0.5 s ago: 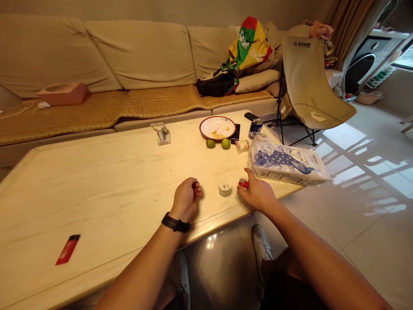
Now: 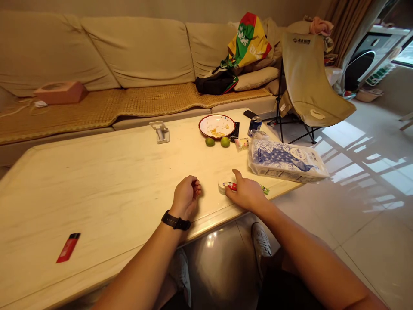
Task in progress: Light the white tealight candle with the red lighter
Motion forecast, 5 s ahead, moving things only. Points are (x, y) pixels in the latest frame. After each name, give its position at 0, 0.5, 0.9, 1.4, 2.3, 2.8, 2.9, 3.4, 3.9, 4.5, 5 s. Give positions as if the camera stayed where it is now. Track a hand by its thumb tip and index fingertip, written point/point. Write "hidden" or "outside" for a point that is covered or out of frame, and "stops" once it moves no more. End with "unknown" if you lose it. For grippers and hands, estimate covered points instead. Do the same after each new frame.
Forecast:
red lighter: (232, 186) (233, 185) (239, 183) (241, 183) (231, 186) (240, 183) (241, 182) (244, 182) (239, 185) (231, 186) (239, 183)
right hand: (228, 187)/(235, 170) (228, 188)/(236, 169) (236, 185)/(241, 168) (237, 186)/(243, 169) (227, 188)/(233, 171) (236, 186)/(242, 167) (238, 185)/(243, 168) (241, 185)/(246, 168) (233, 187)/(241, 170) (227, 188)/(232, 171) (235, 185)/(240, 169)

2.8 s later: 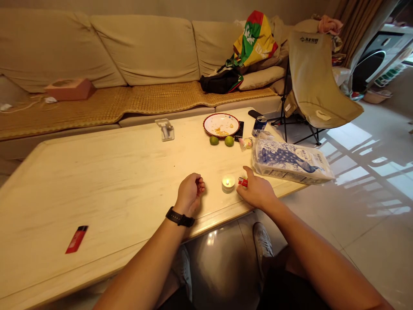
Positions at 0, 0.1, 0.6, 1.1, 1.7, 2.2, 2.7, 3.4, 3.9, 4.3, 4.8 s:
red lighter: (243, 183) (245, 182) (247, 182) (242, 184) (235, 185) (242, 182) (243, 183) (237, 184) (235, 184) (247, 180) (248, 181)
right hand: (240, 185)/(246, 167) (241, 184)/(247, 168) (245, 185)/(250, 167) (236, 186)/(245, 170) (231, 187)/(236, 171) (239, 184)/(244, 169) (240, 185)/(246, 168) (232, 186)/(239, 170) (231, 187)/(238, 168) (245, 183)/(249, 166) (246, 184)/(250, 168)

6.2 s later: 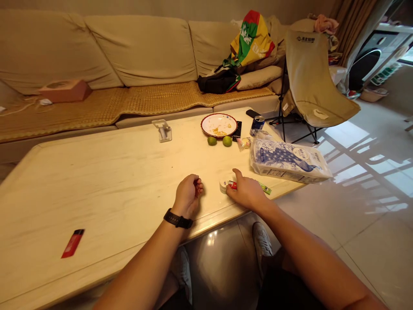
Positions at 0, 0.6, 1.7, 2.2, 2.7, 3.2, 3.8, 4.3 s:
red lighter: (233, 185) (242, 183) (244, 183) (234, 186) (235, 184) (243, 182) stops
right hand: (230, 186)/(235, 170) (238, 186)/(243, 168) (241, 186)/(245, 169) (230, 187)/(236, 171) (228, 187)/(237, 168) (240, 185)/(246, 166) stops

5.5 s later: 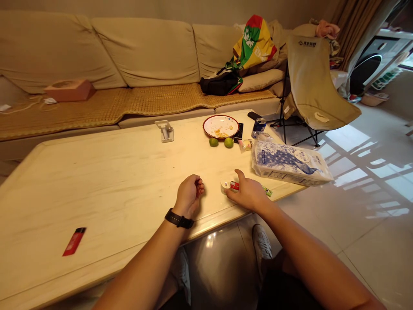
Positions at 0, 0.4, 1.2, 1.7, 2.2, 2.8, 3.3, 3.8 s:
red lighter: (236, 186) (244, 183) (245, 184) (246, 184) (237, 186) (231, 187) stops
right hand: (227, 189)/(237, 170) (238, 186)/(246, 169) (239, 187)/(246, 170) (239, 187)/(246, 171) (232, 187)/(239, 172) (229, 189)/(234, 172) stops

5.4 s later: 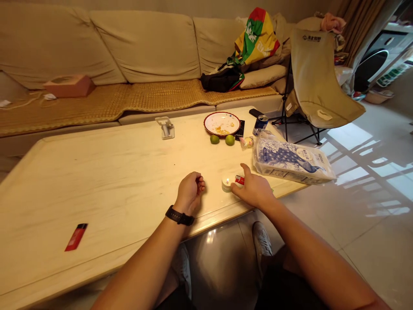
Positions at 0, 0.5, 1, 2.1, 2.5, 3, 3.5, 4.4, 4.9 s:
red lighter: (240, 180) (253, 178) (251, 180) (233, 184) (238, 181) (250, 180) (249, 181) (234, 184) (234, 184)
right hand: (234, 183)/(243, 164) (250, 180)/(254, 165) (248, 182)/(254, 166) (230, 185)/(236, 168) (233, 185)/(240, 166) (246, 183)/(252, 167) (245, 185)/(251, 169) (229, 184)/(236, 170) (229, 186)/(237, 169)

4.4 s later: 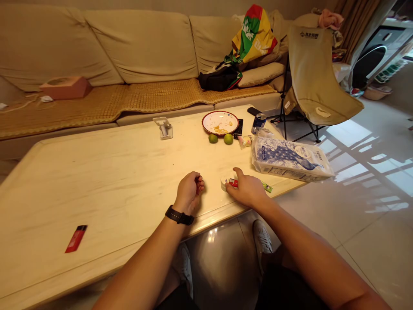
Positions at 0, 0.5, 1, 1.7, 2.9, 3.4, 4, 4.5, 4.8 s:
red lighter: (234, 183) (233, 183) (250, 178) (253, 180) (234, 182) stops
right hand: (228, 183)/(235, 169) (228, 185)/(236, 168) (247, 181)/(251, 165) (249, 182)/(254, 167) (230, 183)/(236, 167) stops

